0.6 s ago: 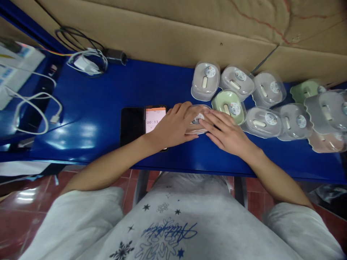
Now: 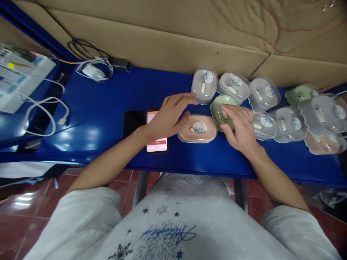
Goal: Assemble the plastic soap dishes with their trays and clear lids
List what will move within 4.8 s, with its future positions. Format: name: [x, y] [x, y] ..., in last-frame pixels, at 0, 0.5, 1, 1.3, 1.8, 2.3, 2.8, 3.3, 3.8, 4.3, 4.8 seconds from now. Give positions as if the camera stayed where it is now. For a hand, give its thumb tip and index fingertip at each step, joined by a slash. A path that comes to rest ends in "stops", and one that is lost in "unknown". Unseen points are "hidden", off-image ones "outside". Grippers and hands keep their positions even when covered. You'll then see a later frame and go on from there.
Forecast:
grey slotted soap dish: [204, 87] [201, 88] [159, 96] [159, 96] [162, 95] [159, 91] [153, 82] [143, 77] [134, 77] stops
clear lid with sticker: [205, 83] [202, 83] [159, 91] [154, 85] [139, 64] stops
green slotted soap dish: [223, 110] [223, 111] [211, 102] [199, 94] [194, 96] [193, 93] [191, 89] [186, 86] stops
clear lid with sticker: [224, 108] [224, 108] [212, 99] [198, 86] [194, 76] [194, 76] [194, 76] [194, 76] [194, 76] [194, 76] hidden
grey slotted soap dish: [233, 88] [233, 88] [233, 88] [233, 88] [233, 88] [233, 88] [233, 88] [233, 88] [233, 88] [233, 88] [219, 89]
clear lid with sticker: [235, 84] [235, 84] [235, 84] [235, 84] [235, 84] [235, 84] [235, 84] [235, 84] [232, 86] [203, 68] [189, 71]
left hand: [188, 115]/[198, 105] [185, 94]/[201, 89] [166, 105]/[160, 86] [158, 90]/[153, 78] [165, 107]/[164, 98] [160, 96]/[163, 92] [155, 88]/[156, 86] [153, 89]/[158, 88] [161, 93]/[163, 96] [168, 100]/[172, 94] [167, 103]/[171, 102]
right hand: [221, 125]/[217, 106] [217, 120]/[223, 106] [212, 110]/[206, 102] [199, 103]/[194, 88] [197, 91]/[193, 92] unknown

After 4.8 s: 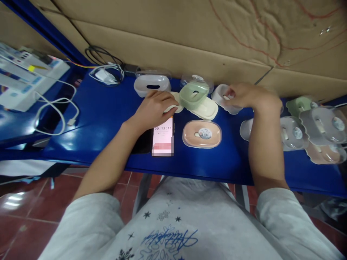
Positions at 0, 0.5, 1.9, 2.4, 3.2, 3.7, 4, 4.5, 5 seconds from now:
grey slotted soap dish: [225, 97] [223, 93] [180, 79] [180, 79] [176, 77] [164, 76] stops
cream drip tray: hidden hidden [225, 99] [219, 91] [217, 76] [188, 76] stops
grey slotted soap dish: [246, 130] [246, 130] [246, 130] [246, 130] [246, 130] [246, 130] [246, 130] [242, 130] [236, 130]
clear lid with sticker: [273, 132] [273, 132] [273, 132] [273, 132] [273, 132] [273, 132] [273, 132] [244, 125] [225, 94]
left hand: [175, 108]/[178, 108] [176, 109]/[178, 110] [176, 108]/[176, 109] [173, 105]/[178, 99] [174, 104]/[177, 85] [163, 92]/[161, 74] [170, 97]/[171, 86] [175, 102]/[178, 100] [180, 110]/[182, 109]
right hand: [222, 102]/[223, 95] [225, 107]/[223, 96] [221, 110]/[222, 96] [222, 99]/[221, 79] [221, 76]/[221, 80] [222, 72]/[216, 68] [251, 119]/[248, 105] [243, 133]/[239, 113] [228, 105]/[226, 95]

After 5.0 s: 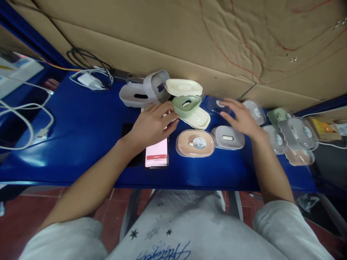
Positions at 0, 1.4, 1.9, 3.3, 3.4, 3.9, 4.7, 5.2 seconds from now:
peach slotted soap dish: [195, 144] [195, 144] [195, 144] [198, 142] [196, 143] [210, 128] [212, 87] [216, 89]
clear lid with sticker: [197, 143] [201, 144] [201, 140] [178, 79] stops
cream drip tray: hidden hidden hidden hidden hidden [202, 147] [203, 148] [142, 54]
grey slotted soap dish: [228, 138] [217, 105] [232, 108] stops
cream drip tray: hidden [228, 141] [230, 141] [225, 99] stops
left hand: [175, 120]/[177, 119] [192, 158]/[202, 146] [198, 153]/[204, 141] [186, 112]/[190, 101] [187, 123]/[192, 115] [200, 161]/[197, 160] [197, 158]/[196, 156] [141, 82]/[139, 76]
right hand: [220, 115]/[218, 106] [225, 123]/[219, 112] [228, 153]/[226, 140] [198, 160]/[193, 143] [197, 161]/[193, 142] [214, 147]/[210, 134] [219, 91]/[213, 87] [217, 102]/[212, 90]

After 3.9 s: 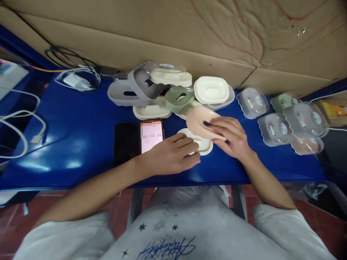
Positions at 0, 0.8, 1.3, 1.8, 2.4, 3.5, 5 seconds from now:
peach slotted soap dish: [205, 122] [206, 74] [213, 77] [211, 73] [212, 78] stops
cream drip tray: [198, 143] [201, 143] [116, 44] [130, 65] [125, 68] [121, 68] [121, 68]
grey slotted soap dish: [253, 103] [253, 103] [253, 103] [253, 103] [253, 103] [253, 103] [215, 154]
clear lid with sticker: [255, 101] [255, 101] [255, 101] [255, 101] [255, 101] [255, 101] [210, 92]
left hand: [198, 158]/[194, 156] [195, 154]/[195, 152] [122, 77]/[120, 70] [118, 69]/[119, 68] [126, 82]/[117, 69] [121, 77]/[113, 62] [211, 166]/[219, 166]
right hand: [212, 142]/[207, 129] [213, 79]/[208, 75] [214, 92]/[207, 79] [216, 80]/[210, 70] [215, 94]/[207, 82] [237, 85]/[238, 73] [206, 113]/[196, 84]

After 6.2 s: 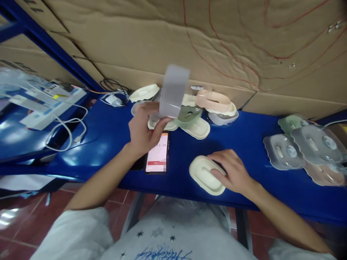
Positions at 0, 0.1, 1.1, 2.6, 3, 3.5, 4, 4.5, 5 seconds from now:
grey slotted soap dish: [173, 92] [172, 84] [172, 89] stops
cream drip tray: [208, 175] [206, 176] [203, 86] [208, 88] [214, 91] stops
grey slotted soap dish: [283, 152] [283, 152] [283, 152] [283, 152] [283, 152] [283, 152] [266, 150] [240, 139] [241, 136]
clear lid with sticker: [286, 150] [286, 150] [286, 150] [286, 150] [286, 150] [286, 150] [270, 148] [250, 127] [249, 122]
grey slotted soap dish: [318, 145] [318, 145] [318, 145] [318, 145] [318, 145] [318, 145] [318, 145] [318, 145] [299, 139]
left hand: [166, 119]/[164, 107] [163, 107]/[158, 97] [163, 114]/[165, 98] [169, 121]/[174, 108] [172, 125]/[179, 117] [171, 127]/[177, 124] [181, 140]/[186, 141] stops
right hand: [211, 173]/[206, 162] [201, 183]/[196, 169] [202, 104]/[197, 97] [208, 99]/[205, 83] [223, 119]/[227, 98] [259, 138]/[266, 122] [259, 159]/[275, 152] [250, 136]/[254, 129] [241, 141]/[242, 136]

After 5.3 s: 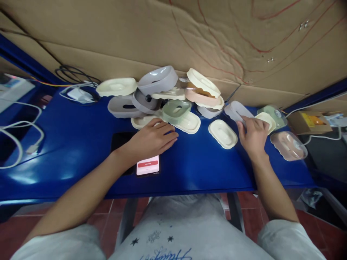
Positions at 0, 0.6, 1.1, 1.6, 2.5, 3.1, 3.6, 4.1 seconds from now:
grey slotted soap dish: [271, 124] [262, 122] [225, 137] [203, 138] [241, 135] [238, 131] [226, 133] [193, 117]
clear lid with sticker: hidden hidden [224, 138] [197, 145] [198, 126] [197, 122] [197, 122] hidden
cream drip tray: [266, 121] [268, 117] hidden hidden hidden hidden [212, 148] [216, 129]
left hand: [176, 139]/[177, 138] [176, 141]/[176, 140] [191, 157]/[201, 143] [197, 165]/[198, 135] [190, 134]/[202, 122] [198, 162]/[204, 144] [197, 152]/[199, 140] [177, 129]/[180, 122]
right hand: [238, 123]/[238, 118] [252, 126]/[264, 115] [248, 124]/[240, 122] [217, 138]/[204, 130] [238, 124]/[229, 121] [222, 142]/[210, 126] [211, 153]/[211, 123] [222, 142]/[226, 120]

